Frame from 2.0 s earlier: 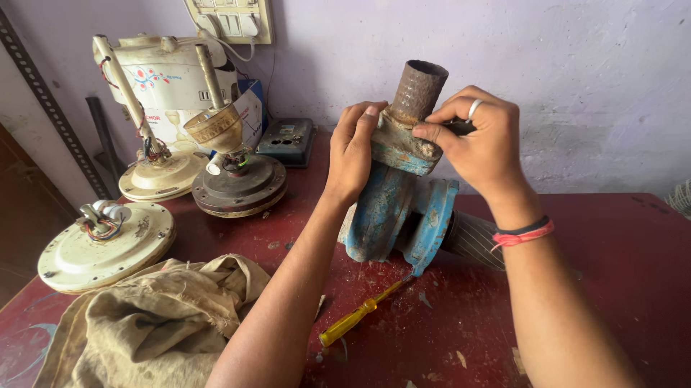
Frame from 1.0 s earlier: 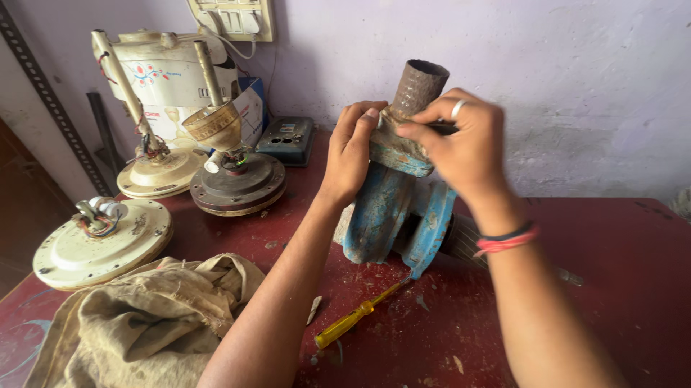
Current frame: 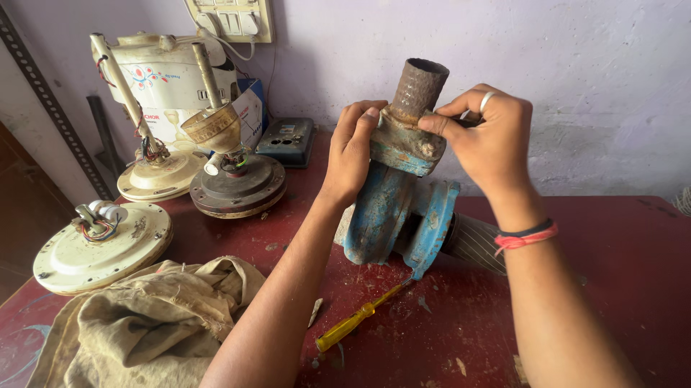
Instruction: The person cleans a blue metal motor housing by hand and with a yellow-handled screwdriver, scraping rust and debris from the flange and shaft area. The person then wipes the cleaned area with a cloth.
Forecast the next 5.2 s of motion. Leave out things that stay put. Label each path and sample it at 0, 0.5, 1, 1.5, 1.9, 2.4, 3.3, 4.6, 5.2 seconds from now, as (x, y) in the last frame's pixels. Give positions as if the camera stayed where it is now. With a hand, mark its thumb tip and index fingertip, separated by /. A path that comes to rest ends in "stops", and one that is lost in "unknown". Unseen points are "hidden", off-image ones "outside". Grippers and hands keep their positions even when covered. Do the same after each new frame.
green sandpaper strip: (464, 122) (466, 126) (449, 122) (410, 111) (415, 116) (415, 114) (411, 115) (412, 112) (417, 111)
left hand: (370, 112)/(386, 106) (370, 112)/(386, 107) (371, 110)/(386, 105) (405, 123)/(387, 114) (399, 117)/(386, 113) (401, 116)/(384, 81) (397, 108)/(387, 80) (399, 113)/(392, 73) (402, 116)/(383, 79)
right hand: (413, 119)/(430, 118) (428, 119)/(447, 119) (421, 118)/(425, 116) (417, 120)/(439, 127) (426, 119)/(436, 122) (419, 117)/(420, 101) (418, 116)/(419, 112) (409, 124)/(409, 112) (403, 125)/(402, 112)

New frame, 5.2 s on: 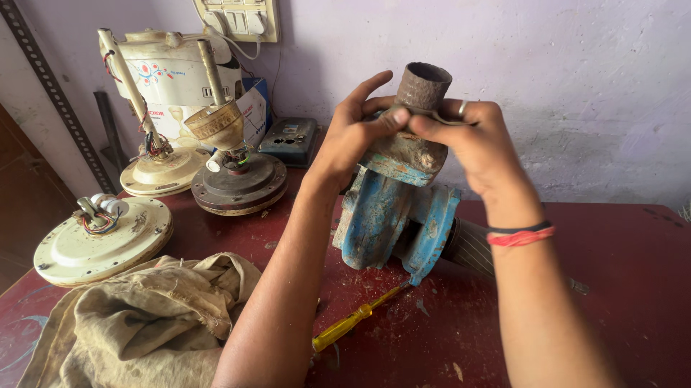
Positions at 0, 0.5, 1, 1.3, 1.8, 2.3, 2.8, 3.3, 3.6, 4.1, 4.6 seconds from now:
green sandpaper strip: (419, 113) (423, 117) (419, 111) (425, 115) (419, 118) (420, 112) (412, 109) (414, 106) (420, 109) (417, 99) (419, 109)
left hand: (403, 118)/(386, 80) (399, 115)/(395, 78) (396, 109)/(393, 75) (395, 105)/(398, 73) (403, 115)/(391, 77) (394, 93)/(403, 80) (396, 96)/(397, 84) (390, 90)/(402, 92) (403, 99)/(406, 92) (394, 89)/(407, 86) (398, 100)/(408, 81)
right hand: (404, 126)/(403, 113) (413, 131)/(416, 115) (413, 124)/(415, 112) (411, 118)/(414, 106) (412, 119)/(408, 113) (415, 116)/(423, 111) (411, 116)/(409, 112) (416, 116)/(426, 126) (426, 111)/(421, 112) (426, 109)/(426, 105) (416, 115)/(421, 109)

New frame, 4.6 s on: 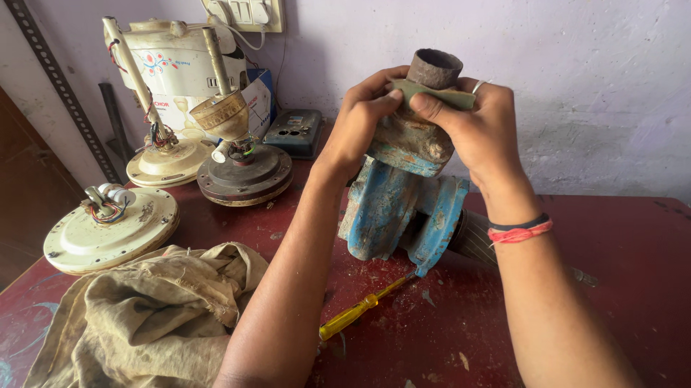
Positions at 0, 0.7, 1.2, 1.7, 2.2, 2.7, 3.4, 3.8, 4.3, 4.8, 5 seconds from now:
green sandpaper strip: (428, 94) (419, 104) (423, 109) (416, 118) (434, 114) (444, 116) (419, 116) (421, 118) (430, 116) (428, 113) (411, 119)
left hand: (406, 85)/(417, 65) (412, 125)/(414, 63) (401, 109)/(411, 67) (408, 106)/(401, 57) (408, 124)/(402, 59) (410, 118)/(406, 62) (412, 122)/(408, 71) (413, 124)/(410, 80) (414, 119)/(410, 76) (407, 107)/(408, 75) (388, 85)/(405, 74)
right hand: (425, 101)/(430, 95) (426, 116)/(426, 95) (423, 124)/(424, 100) (422, 113)/(420, 95) (416, 125)/(420, 99) (417, 124)/(420, 102) (412, 122)/(412, 94) (417, 125)/(416, 94) (409, 125)/(415, 96) (417, 111)/(427, 89) (407, 120)/(411, 93)

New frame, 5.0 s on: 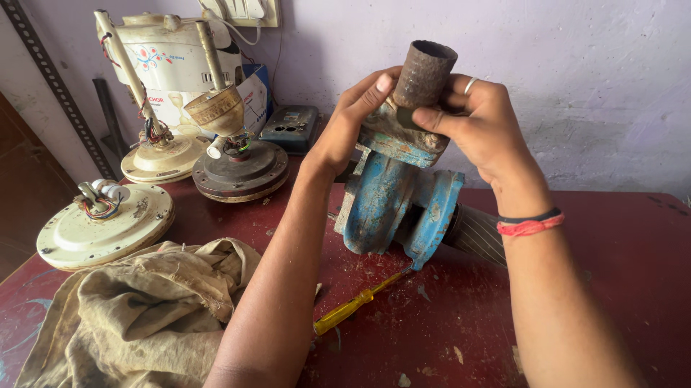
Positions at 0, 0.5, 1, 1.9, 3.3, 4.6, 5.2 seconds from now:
blue metal motor housing: (395, 181) (395, 182) (397, 180) (395, 179) (395, 180) (389, 164) (390, 185)
green sandpaper strip: (408, 116) (427, 114) (409, 116) (422, 105) (470, 93) (363, 352) (363, 352)
yellow-handled screwdriver: (362, 299) (362, 299) (362, 299) (362, 299) (362, 299) (362, 299) (371, 312)
left hand: (384, 81)/(402, 71) (378, 71)/(409, 74) (370, 67)/(405, 77) (385, 75)/(408, 75) (408, 124)/(407, 77) (370, 64)/(405, 75) (375, 84)/(404, 82)
right hand: (404, 117)/(408, 90) (404, 113)/(422, 90) (407, 116)/(412, 89) (428, 104)/(428, 86) (492, 76)/(483, 68) (375, 257)/(366, 243) (350, 323)/(325, 310)

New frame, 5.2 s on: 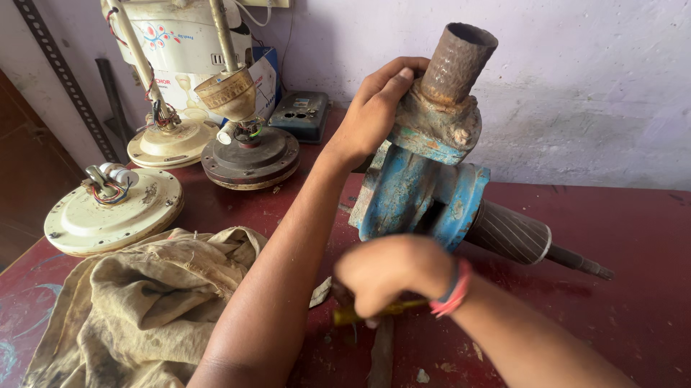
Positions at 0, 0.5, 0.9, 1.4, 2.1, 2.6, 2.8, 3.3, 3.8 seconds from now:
yellow-handled screwdriver: (391, 308) (608, 49) (599, 50) (593, 78) (564, 132) (547, 144) (561, 140) (564, 143) (531, 152)
left hand: (407, 70)/(437, 69) (401, 67)/(430, 72) (405, 69)/(431, 76) (402, 71)/(429, 75) (404, 74)/(431, 76) (403, 73)/(431, 75) (402, 74)/(430, 75) (405, 73)/(432, 74) (399, 81)/(429, 74)
right hand: (371, 319)/(343, 305) outside/(672, 3) (622, 26)/(659, 12) (557, 60)/(554, 84) (471, 102)/(473, 102) (458, 102)/(464, 103) (466, 111)/(468, 106) (466, 108)/(469, 103) (454, 103)/(454, 98)

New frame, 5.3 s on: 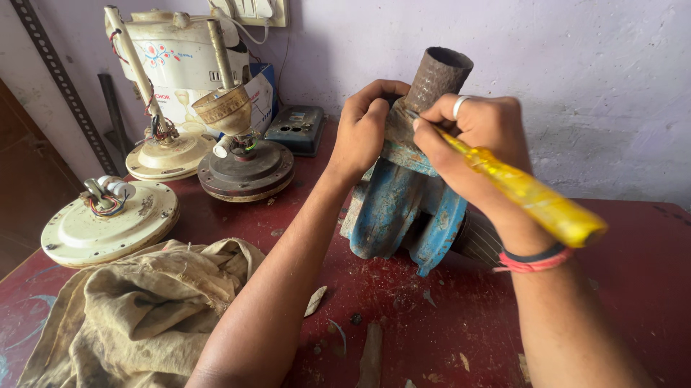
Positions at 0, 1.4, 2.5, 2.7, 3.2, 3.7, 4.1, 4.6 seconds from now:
yellow-handled screwdriver: (488, 165) (563, 120) (554, 119) (553, 119) (594, 97) (587, 96) (580, 102) (600, 101)
right hand: (421, 120)/(423, 123) (474, 115)/(474, 122) (485, 115)/(491, 130) (488, 111)/(495, 126) (489, 92)/(492, 113) (489, 85)/(489, 112) (487, 91)/(491, 114) (478, 89)/(485, 116)

